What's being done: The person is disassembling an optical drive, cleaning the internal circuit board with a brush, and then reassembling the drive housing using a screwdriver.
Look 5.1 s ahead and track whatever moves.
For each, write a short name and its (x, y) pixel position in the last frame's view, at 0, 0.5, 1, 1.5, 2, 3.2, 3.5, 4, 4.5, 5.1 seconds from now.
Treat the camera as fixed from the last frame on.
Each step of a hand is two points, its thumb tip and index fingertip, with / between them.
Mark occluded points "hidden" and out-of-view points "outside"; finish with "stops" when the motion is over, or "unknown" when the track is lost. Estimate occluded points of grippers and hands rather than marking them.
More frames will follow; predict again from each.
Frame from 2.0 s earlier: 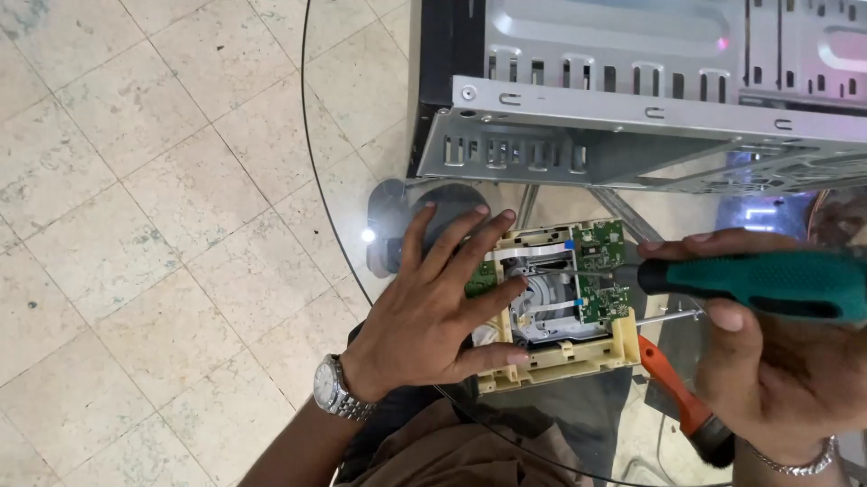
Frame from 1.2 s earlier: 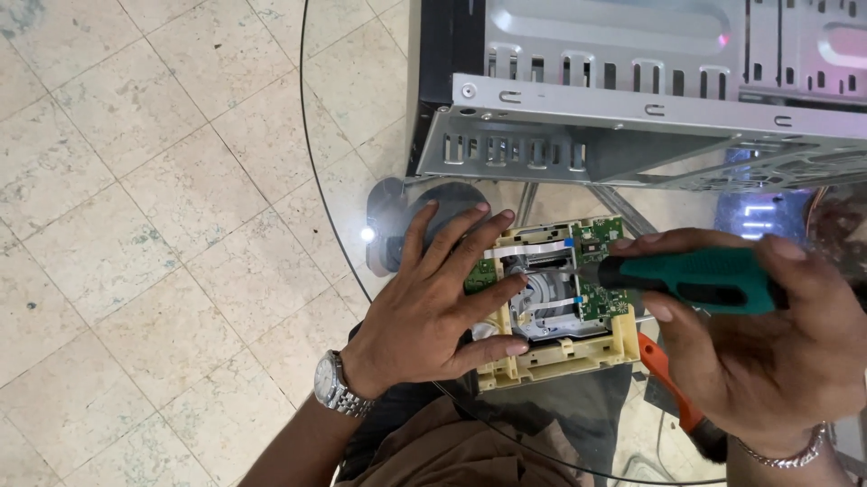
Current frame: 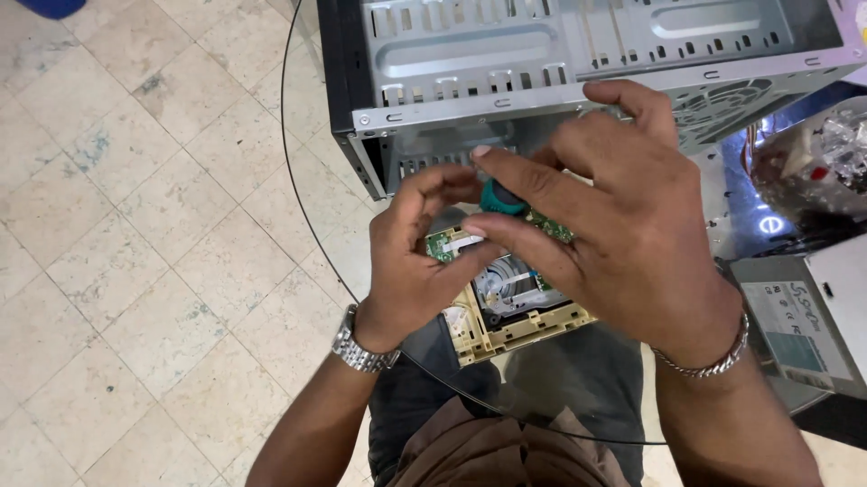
green-handled screwdriver: (503, 200) (515, 214) (511, 222) (499, 201) (495, 192) (510, 238) (513, 238) (511, 229) (504, 225) (507, 218)
left hand: (507, 243)/(467, 174) (508, 240)/(484, 189) (503, 252)/(481, 207) (501, 234)/(510, 198) (506, 228)/(481, 208) (501, 255)/(497, 252) (513, 255)/(509, 238) (499, 255)/(491, 254) (499, 247)/(476, 263) (505, 251)/(513, 223)
right hand: (469, 225)/(484, 157) (482, 235)/(492, 150) (503, 248)/(486, 183) (484, 222)/(480, 134) (471, 195)/(501, 129) (510, 259)/(466, 199) (493, 266)/(483, 214) (498, 262)/(465, 186) (474, 242)/(467, 191) (480, 245)/(485, 189)

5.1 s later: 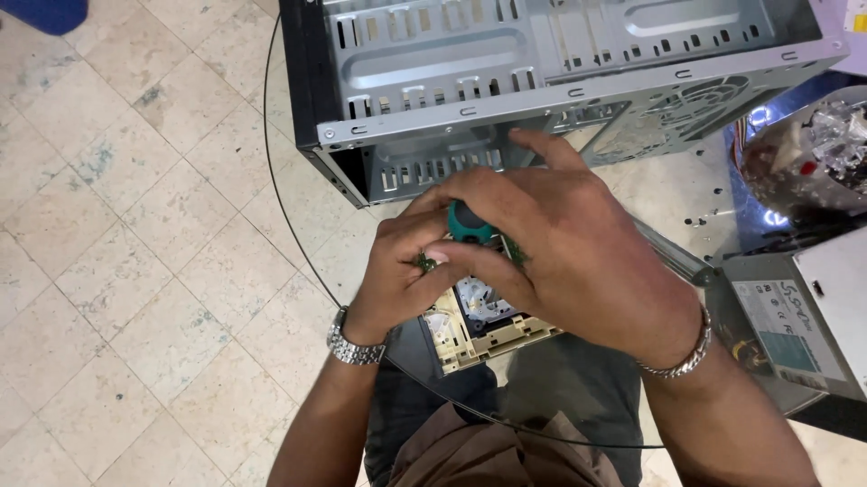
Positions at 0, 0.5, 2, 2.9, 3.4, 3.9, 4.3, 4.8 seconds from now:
opened optical drive: (485, 298) (485, 298) (497, 301) (495, 293) (467, 288) (484, 305) (493, 306) (495, 311)
green-handled screwdriver: (470, 225) (475, 244) (712, 282) (688, 261) stops
left hand: (474, 257)/(484, 227) (462, 265)/(465, 273) (501, 395)/(457, 282) (523, 374)/(452, 251) (501, 360)/(421, 251) (472, 339)/(399, 270) (435, 301)/(436, 271) (439, 303)/(490, 293)
right hand: (438, 255)/(440, 198) (452, 283)/(423, 199) (701, 305)/(731, 299) (649, 274)/(642, 265) (666, 277)/(653, 275) (649, 290)/(658, 276) (529, 358)/(522, 329) (511, 353)/(507, 316)

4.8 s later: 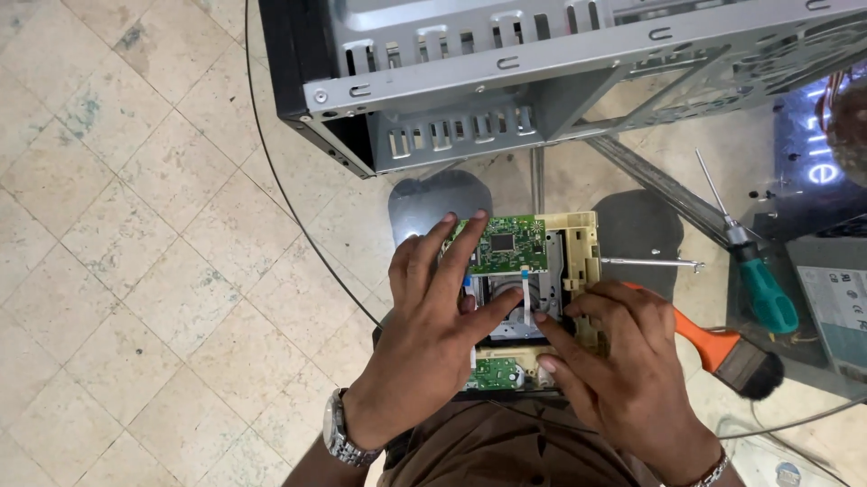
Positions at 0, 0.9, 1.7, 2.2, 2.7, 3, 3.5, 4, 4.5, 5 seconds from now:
left hand: (461, 298)/(522, 292) (482, 298)/(462, 279) (482, 281)/(462, 295) (487, 282)/(467, 286) (481, 283)/(465, 283) (477, 278)/(466, 279) (476, 272)/(473, 281) (481, 276)/(470, 285) (481, 280)/(466, 284) (476, 274)/(472, 288)
right hand: (542, 356)/(539, 314) (566, 343)/(567, 322) (559, 328)/(566, 319) (545, 291)/(545, 277) (504, 265)/(493, 232) (501, 268)/(480, 264) (509, 260)/(473, 265) (516, 259)/(475, 271) (511, 265)/(474, 276) (508, 268)/(476, 277)

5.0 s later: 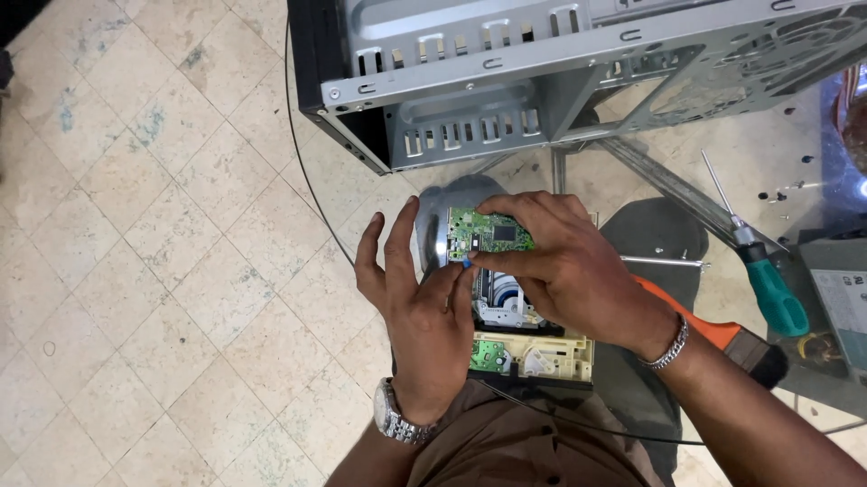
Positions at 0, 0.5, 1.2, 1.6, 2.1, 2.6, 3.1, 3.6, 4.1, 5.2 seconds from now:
left hand: (468, 258)/(467, 274) (485, 267)/(465, 266) (473, 262)/(464, 270) (486, 269)/(460, 267) (423, 281)/(422, 249) (430, 239)/(433, 221) (438, 229)/(443, 219) (394, 243)/(388, 220) (395, 246)/(388, 193) (418, 239)/(420, 216)
right hand: (502, 257)/(471, 263) (499, 261)/(470, 265) (501, 260)/(473, 265) (501, 261)/(473, 263) (601, 273)/(565, 258) (766, 349)/(780, 344) (769, 353)/(765, 346) (765, 354)/(761, 350) (760, 346)/(761, 346) (698, 242)/(708, 253)

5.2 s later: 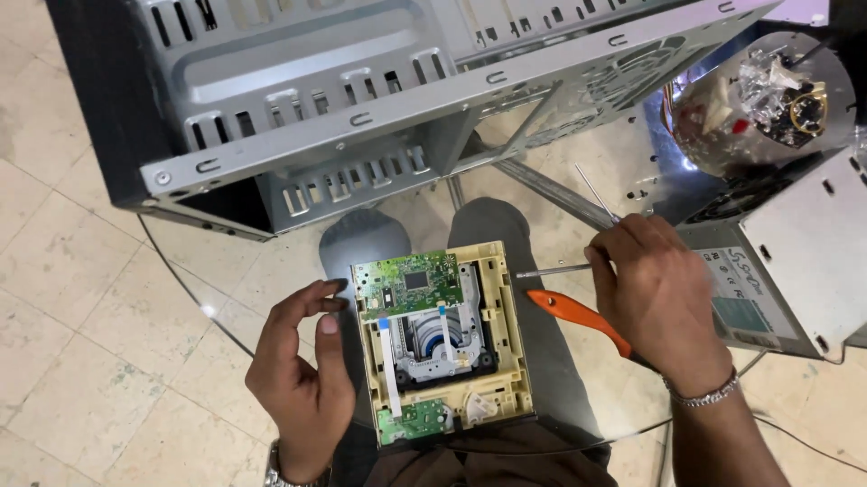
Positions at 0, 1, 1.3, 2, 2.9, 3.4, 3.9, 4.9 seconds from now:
orange-handled brush: (596, 322) (596, 322) (596, 322) (498, 460) (523, 431) (493, 422) (495, 402) (439, 412)
left hand: (325, 316)/(322, 287) (291, 399)/(325, 394) outside/(334, 309) (405, 476)/(346, 288) (405, 479)/(329, 291) (387, 483)/(328, 291) outside/(322, 295) (397, 481)/(312, 299)
right hand: (595, 249)/(606, 257) (537, 351)/(537, 348) (583, 346)/(609, 309) outside/(440, 433) (468, 446)/(462, 427) (445, 435)/(434, 413) (438, 412)/(441, 387) (425, 445)/(358, 437)

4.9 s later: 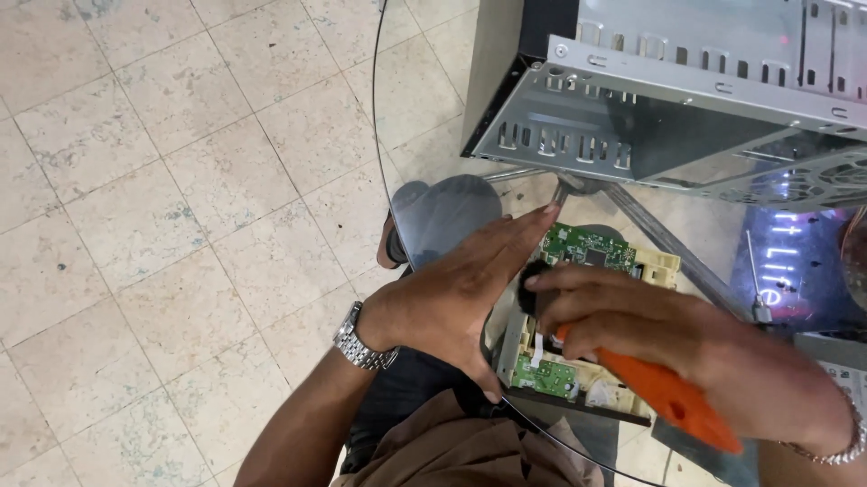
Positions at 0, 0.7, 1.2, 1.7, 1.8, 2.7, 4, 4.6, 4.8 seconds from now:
orange-handled brush: (627, 367) (616, 368) (698, 232) (710, 231) (714, 244) (734, 239) (767, 317) (752, 262) (747, 255)
left hand: (499, 414)/(543, 223) (512, 414)/(551, 229) (522, 412)/(551, 225) (530, 409)/(580, 241) (535, 407)/(582, 241) (538, 408)/(588, 243) (557, 416)/(607, 252) (550, 414)/(602, 246) (552, 416)/(602, 244)
right hand: (593, 388)/(545, 351) (593, 401)/(550, 370) (650, 243)/(646, 215) (662, 237)/(668, 213) (651, 259)/(660, 225) (686, 238)/(699, 209) (719, 295)/(730, 306) (710, 251)/(717, 263) (706, 245)/(710, 257)

